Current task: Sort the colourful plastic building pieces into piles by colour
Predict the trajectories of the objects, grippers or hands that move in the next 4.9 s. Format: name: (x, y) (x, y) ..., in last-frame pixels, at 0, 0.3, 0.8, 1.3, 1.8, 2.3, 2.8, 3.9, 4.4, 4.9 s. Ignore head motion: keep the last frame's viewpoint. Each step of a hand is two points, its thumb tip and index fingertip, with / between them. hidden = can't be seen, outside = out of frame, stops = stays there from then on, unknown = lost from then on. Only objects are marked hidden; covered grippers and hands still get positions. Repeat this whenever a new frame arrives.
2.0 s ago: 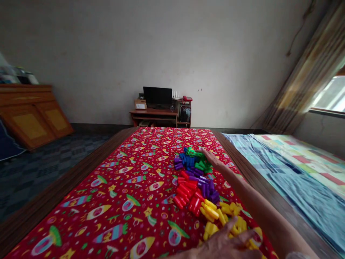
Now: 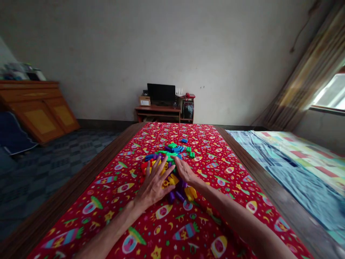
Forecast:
heap of colourful building pieces: (169, 169) (162, 171) (152, 167) (148, 176) (145, 182) (149, 172) (147, 173) (145, 183) (148, 174) (148, 176)
left hand: (174, 185)/(175, 166) (193, 211)/(199, 193) (172, 179)/(173, 175) (142, 160)/(140, 153) (147, 155)/(147, 150) (141, 197)/(140, 170) (136, 153)/(139, 152) (128, 213)/(135, 179) (131, 175)/(130, 160) (132, 164)/(130, 153)
right hand: (176, 156)/(169, 157) (182, 134)/(180, 140) (165, 145)/(162, 150) (161, 156)/(159, 153) (145, 156)/(145, 151) (156, 198)/(150, 170) (160, 149)/(159, 146) (161, 192)/(155, 166) (166, 175)/(163, 159) (160, 180)/(158, 159)

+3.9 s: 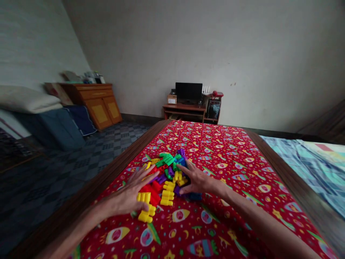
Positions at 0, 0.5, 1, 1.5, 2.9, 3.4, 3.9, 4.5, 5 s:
heap of colourful building pieces: (166, 180) (170, 171) (169, 173) (169, 174) (192, 190) (206, 199) (206, 200) (206, 188) (197, 188)
left hand: (150, 204)/(157, 174) (155, 170)/(155, 155) (156, 159)/(156, 148) (161, 149)/(166, 148) (161, 165)/(164, 157) (185, 162)/(189, 154) (213, 164)/(218, 162) (225, 225)/(232, 223) (248, 213)/(250, 202)
right hand: (180, 193)/(177, 165) (187, 176)/(185, 160) (181, 181)/(180, 159) (246, 166)/(241, 166) (228, 162)/(219, 163) (236, 159)/(220, 163) (237, 158)/(220, 160) (243, 169)/(243, 162) (250, 169)/(252, 163)

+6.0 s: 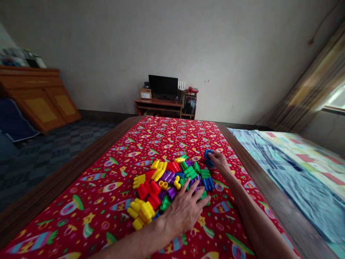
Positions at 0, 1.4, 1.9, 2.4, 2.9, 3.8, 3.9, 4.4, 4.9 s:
blue building piece: (208, 154) (226, 150) stops
blue building piece: (209, 163) hidden (226, 158) stops
green building piece: hidden hidden hidden hidden hidden hidden hidden (192, 169) (211, 164)
right hand: (207, 153)/(205, 154) (228, 150)/(225, 147) (190, 164)/(187, 163) (197, 156)/(196, 154) (206, 154)/(205, 153) (192, 171)/(184, 168) (190, 173)/(181, 169) (191, 171)/(189, 168) (209, 158)/(213, 163)

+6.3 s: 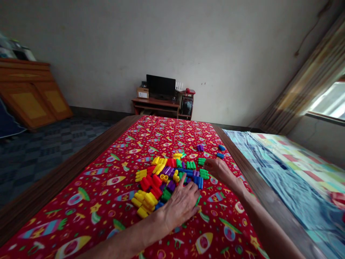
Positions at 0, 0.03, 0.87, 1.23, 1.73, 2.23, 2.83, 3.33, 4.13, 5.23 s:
green building piece: (191, 165) (191, 165) (206, 162) (207, 163) (209, 165) (209, 165) (209, 165) (209, 165) (209, 165) hidden
blue building piece: (198, 182) (198, 182) (198, 182) (198, 182) (195, 176) (221, 149) stops
green building piece: hidden hidden hidden hidden hidden (178, 163) (178, 163) (178, 163) (197, 163) hidden
green building piece: hidden hidden (183, 155) (183, 155) (183, 155) (183, 155) (183, 155) (183, 155) (183, 155) (196, 164)
left hand: (203, 207)/(198, 197) (203, 208)/(198, 198) (189, 210)/(195, 205) (187, 205)/(190, 198) stops
right hand: (205, 166)/(206, 171) (204, 168)/(206, 173) (201, 163)/(198, 158) (195, 172)/(193, 175) (195, 181)/(190, 177) (222, 145)/(221, 146) (183, 166)/(180, 167) (177, 168)/(176, 162) (198, 161)/(198, 161) (201, 161)/(199, 164)

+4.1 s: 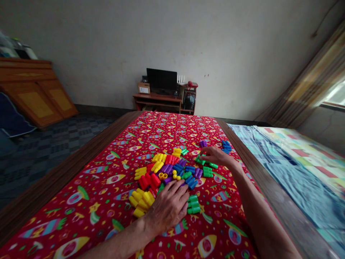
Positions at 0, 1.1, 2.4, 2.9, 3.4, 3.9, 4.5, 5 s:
green building piece: (184, 152) (198, 161) (198, 162) hidden hidden hidden hidden hidden
purple building piece: (198, 173) (198, 173) (198, 173) (196, 161) (195, 149) (201, 143) stops
purple building piece: hidden (181, 163) (181, 163) (181, 163) (181, 163) (181, 163) (190, 151) (197, 143)
right hand: (200, 158)/(200, 158) (204, 158)/(201, 162) (197, 150)/(194, 152) (204, 176)/(190, 173) (193, 152)/(186, 143) (202, 138)/(201, 141) (183, 161)/(179, 160) (199, 143)/(196, 143)

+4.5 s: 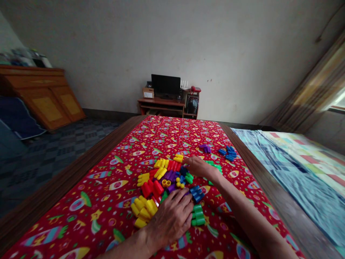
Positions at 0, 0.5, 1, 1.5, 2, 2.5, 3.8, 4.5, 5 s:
heap of colourful building pieces: (165, 187) (165, 187) (165, 187) (165, 187) (165, 187) (165, 187) (165, 187) (158, 184) (164, 193)
purple building piece: (194, 157) (200, 149) stops
blue building piece: hidden (185, 169) (183, 170) (189, 162) (228, 149) (227, 150) (227, 150) (227, 150) hidden
yellow building piece: (180, 183) (180, 183) (180, 183) (180, 183) (180, 183) (180, 183) (180, 183) (175, 177) (218, 159)
left hand: (193, 214)/(195, 206) (192, 213)/(195, 207) (192, 214)/(195, 206) (192, 213)/(196, 206) (191, 213)/(195, 208) (191, 213)/(196, 207) (190, 211)/(195, 205) (182, 194)/(186, 195) (161, 171)/(163, 167)
right hand: (187, 167)/(183, 166) (203, 148)/(200, 148) (182, 174)/(178, 172) (189, 162)/(184, 161) (230, 147)/(229, 147) (185, 160)/(181, 158) (206, 177)/(207, 183) (176, 179)/(170, 182) (218, 157)/(220, 164)

